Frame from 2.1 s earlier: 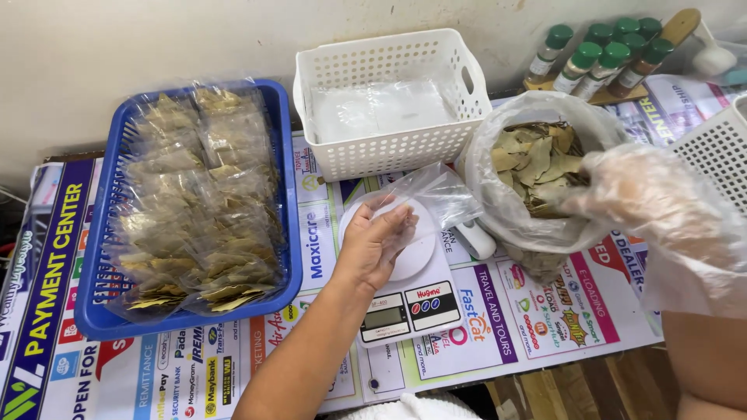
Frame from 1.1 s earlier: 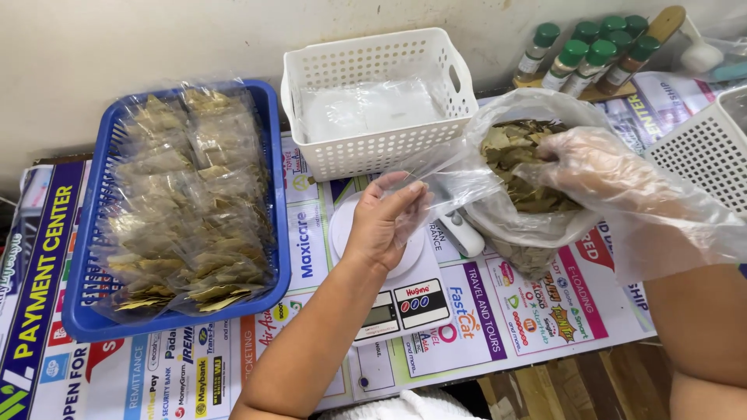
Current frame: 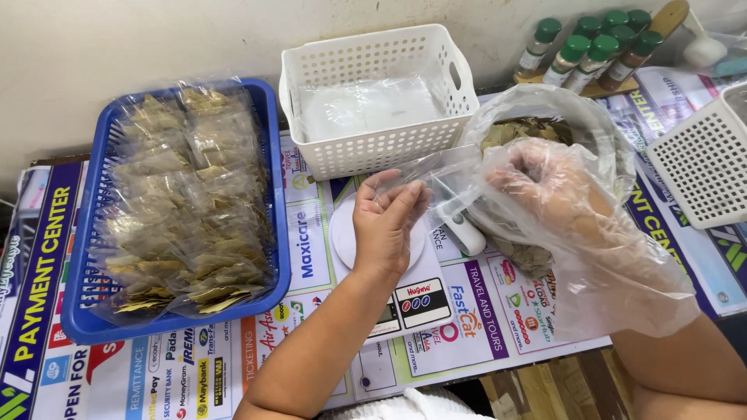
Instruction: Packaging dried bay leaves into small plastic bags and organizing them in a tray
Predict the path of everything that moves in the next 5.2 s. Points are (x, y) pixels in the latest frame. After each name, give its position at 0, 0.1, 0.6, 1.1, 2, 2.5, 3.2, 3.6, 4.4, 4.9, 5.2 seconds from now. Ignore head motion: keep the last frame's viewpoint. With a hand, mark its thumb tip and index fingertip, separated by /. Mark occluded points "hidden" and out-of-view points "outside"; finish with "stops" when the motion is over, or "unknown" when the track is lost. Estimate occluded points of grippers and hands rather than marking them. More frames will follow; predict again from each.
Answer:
small clear plastic bag: (446, 183) (446, 181) (434, 183) (440, 183) (451, 197) (447, 183) (456, 195) (478, 193) (505, 178) (510, 176) (506, 172)
bunch of dried bay leaves: hidden hidden hidden hidden hidden (525, 162) (530, 156) (547, 151) (562, 115) (576, 125) (557, 130)
left hand: (415, 187)/(393, 176) (413, 188)/(392, 176) (391, 187)/(399, 180) (387, 182)/(405, 196) (437, 201)/(436, 213) (417, 179)/(415, 191) (429, 177)/(426, 192) (448, 179)/(444, 193) (479, 166)/(475, 182) (483, 168)/(473, 180) (476, 166)/(467, 177)
right hand: (493, 166)/(500, 185) (498, 160)/(508, 185) (483, 180)/(486, 165) (491, 188)/(486, 168) (506, 185)/(476, 176) (512, 165)/(544, 131) (528, 149)/(534, 159) (557, 141)/(557, 144) (573, 115)/(580, 118) (582, 119)/(585, 103) (573, 121)/(577, 108)

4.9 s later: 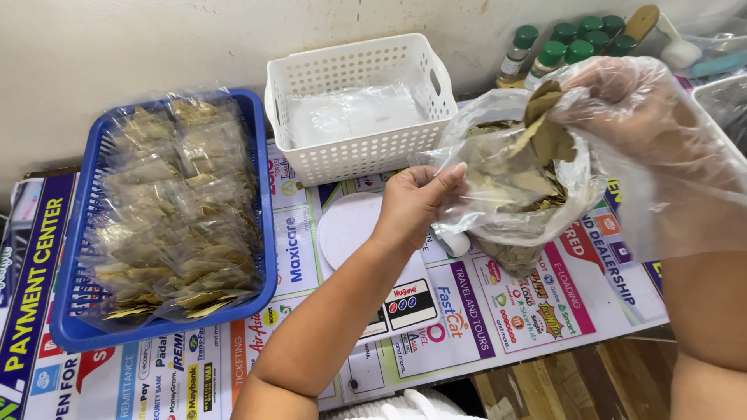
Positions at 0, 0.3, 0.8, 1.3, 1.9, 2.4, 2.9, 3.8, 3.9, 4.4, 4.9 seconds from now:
small clear plastic bag: (488, 175) (484, 171) (481, 157) (468, 179) (445, 195) (438, 205) (444, 218) (455, 220) (445, 220) (383, 186) (394, 191)
bunch of dried bay leaves: (546, 124) (529, 129) (489, 163) (468, 184) (438, 200) (432, 207) (442, 222) (450, 226) (440, 223) (383, 191) (394, 199)
left hand: (461, 168)/(453, 180) (455, 166)/(448, 178) (451, 169)/(451, 147) (446, 191)/(442, 155) (452, 219)/(444, 185) (445, 218)/(449, 193) (444, 218)/(456, 201) (446, 223)/(459, 204) (437, 220)/(444, 202) (376, 187)/(381, 161) (390, 195)/(401, 176)
right hand: (551, 118)/(555, 102) (543, 119)/(547, 107) (520, 138)/(530, 96) (494, 160)/(526, 157) (487, 178)/(481, 165) (483, 191)/(461, 199) (480, 212)/(454, 203) (496, 211)/(452, 182) (505, 198)/(461, 182) (460, 161)/(489, 147) (505, 162)/(527, 141)

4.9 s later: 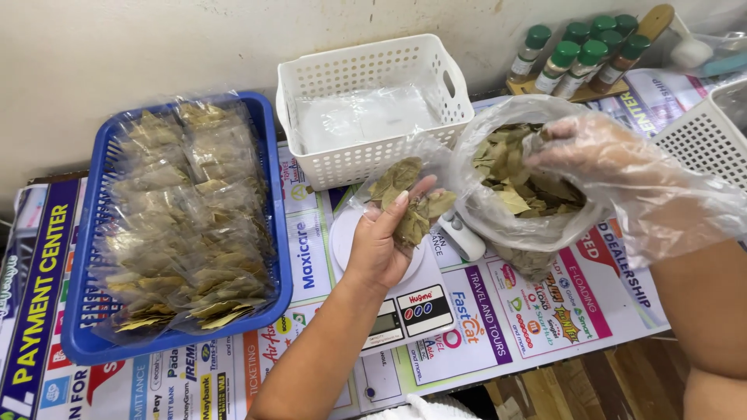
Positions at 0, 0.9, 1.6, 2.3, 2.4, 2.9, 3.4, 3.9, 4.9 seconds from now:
small clear plastic bag: (409, 192) (439, 206) (458, 204) (454, 215) (454, 215) (397, 187) (416, 195) (443, 206) (452, 210)
bunch of dried bay leaves: (409, 201) (437, 214) hidden hidden hidden hidden hidden hidden hidden
bunch of dried bay leaves: (523, 152) (539, 132) (475, 196) hidden hidden hidden hidden hidden hidden
bunch of dried bay leaves: hidden hidden hidden hidden hidden hidden (518, 148) (539, 126) (498, 176)
left hand: (406, 196)/(415, 177) (437, 215)/(442, 189) (441, 219)/(440, 196) (460, 229)/(458, 213) (456, 225)/(454, 209) (402, 199)/(405, 180) (419, 206)/(422, 189) (442, 223)/(446, 206) (452, 219)/(447, 197)
right hand: (522, 163)/(543, 141) (550, 143)/(547, 130) (493, 182)/(502, 189) (488, 167)/(499, 161) (494, 156)/(499, 154) (490, 170)/(506, 142) (516, 144)/(518, 143) (545, 117)/(562, 109) (496, 174)/(513, 171)

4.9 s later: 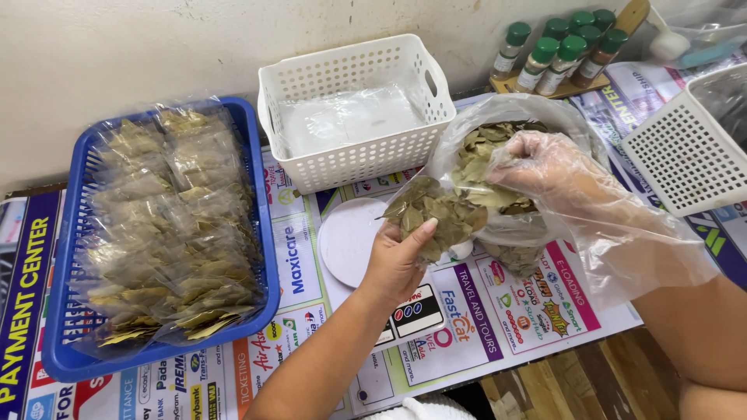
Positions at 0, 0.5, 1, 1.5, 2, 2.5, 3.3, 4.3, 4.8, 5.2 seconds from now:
small clear plastic bag: (438, 210) (464, 201) (479, 186) (459, 193) (448, 203) (455, 197) (454, 202) (432, 205) (382, 203) (365, 242)
bunch of dried bay leaves: (481, 175) (488, 166) (505, 142) (489, 178) hidden hidden hidden hidden hidden hidden
left hand: (438, 219)/(433, 197) (464, 215)/(454, 196) (475, 205)/(474, 187) (452, 210)/(447, 189) (456, 211)/(452, 196) (452, 220)/(445, 203) (448, 228)/(449, 206) (431, 228)/(428, 195) (347, 244)/(333, 211) (326, 283)/(317, 248)
right hand: (479, 173)/(496, 170) (492, 174)/(502, 179) (526, 133)/(514, 142) (529, 158)/(513, 122) (452, 209)/(437, 167) (486, 138)/(491, 139) (466, 157)/(470, 157) (481, 189)/(470, 179) (416, 189)/(416, 182) (359, 208)/(357, 209)

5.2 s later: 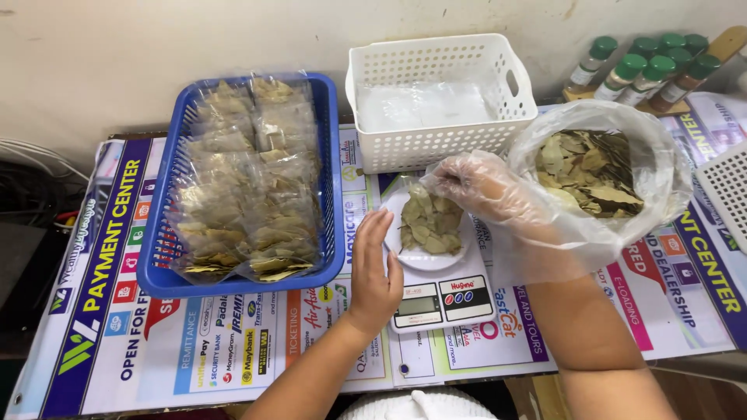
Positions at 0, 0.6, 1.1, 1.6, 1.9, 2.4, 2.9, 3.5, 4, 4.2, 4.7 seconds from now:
small clear plastic bag: (431, 219) (426, 220) (425, 220) (403, 228) (411, 241) (303, 111) (262, 107) (278, 140) (289, 135) hidden hidden
left hand: (389, 251)/(389, 214) (379, 247)/(369, 209) (426, 263)/(387, 208) (424, 255)/(396, 217) (421, 259)/(418, 241) (238, 174)/(258, 151) (283, 172)/(283, 178) (257, 160)/(273, 138) (281, 133)/(299, 107) (341, 98)/(365, 90) (430, 108)/(412, 74)
right hand: (431, 185)/(427, 187) (454, 155)/(439, 150) (420, 189)/(429, 174) (415, 226)/(421, 218) (439, 236)/(431, 193) (345, 97)/(357, 107) (281, 89)/(303, 107) (294, 125)/(287, 114) (502, 135)/(509, 126) (574, 167)/(580, 161) (622, 192)/(639, 175)

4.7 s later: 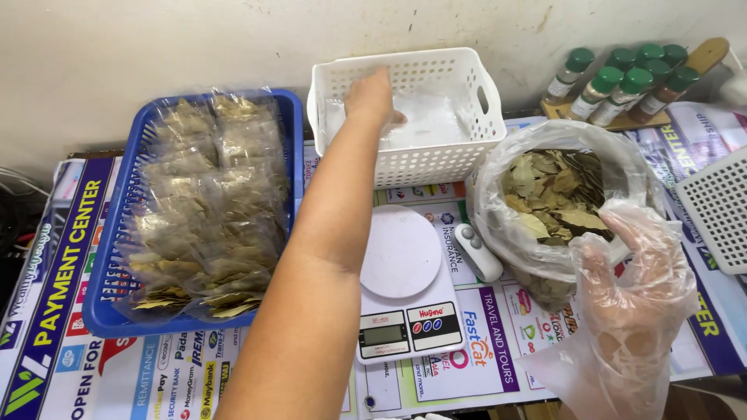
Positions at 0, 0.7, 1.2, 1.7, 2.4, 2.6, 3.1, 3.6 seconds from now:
small clear plastic bag: (391, 117) (407, 99) (503, 119) (544, 151) (456, 193) (453, 193) (464, 190) (480, 206)
left hand: (405, 125)/(386, 88) (403, 58)/(400, 75) (465, 106)/(482, 124) (512, 153)/(503, 164) (410, 173)/(403, 165) (410, 178)/(402, 168) (422, 184)/(410, 173) (441, 195)/(428, 182)
right hand: (587, 239)/(606, 220) (621, 191)/(630, 182) (543, 126)/(542, 154) (572, 127)/(560, 184) (533, 164)/(559, 183) (507, 154)/(526, 128) (581, 172)/(581, 166) (577, 194)/(582, 194)

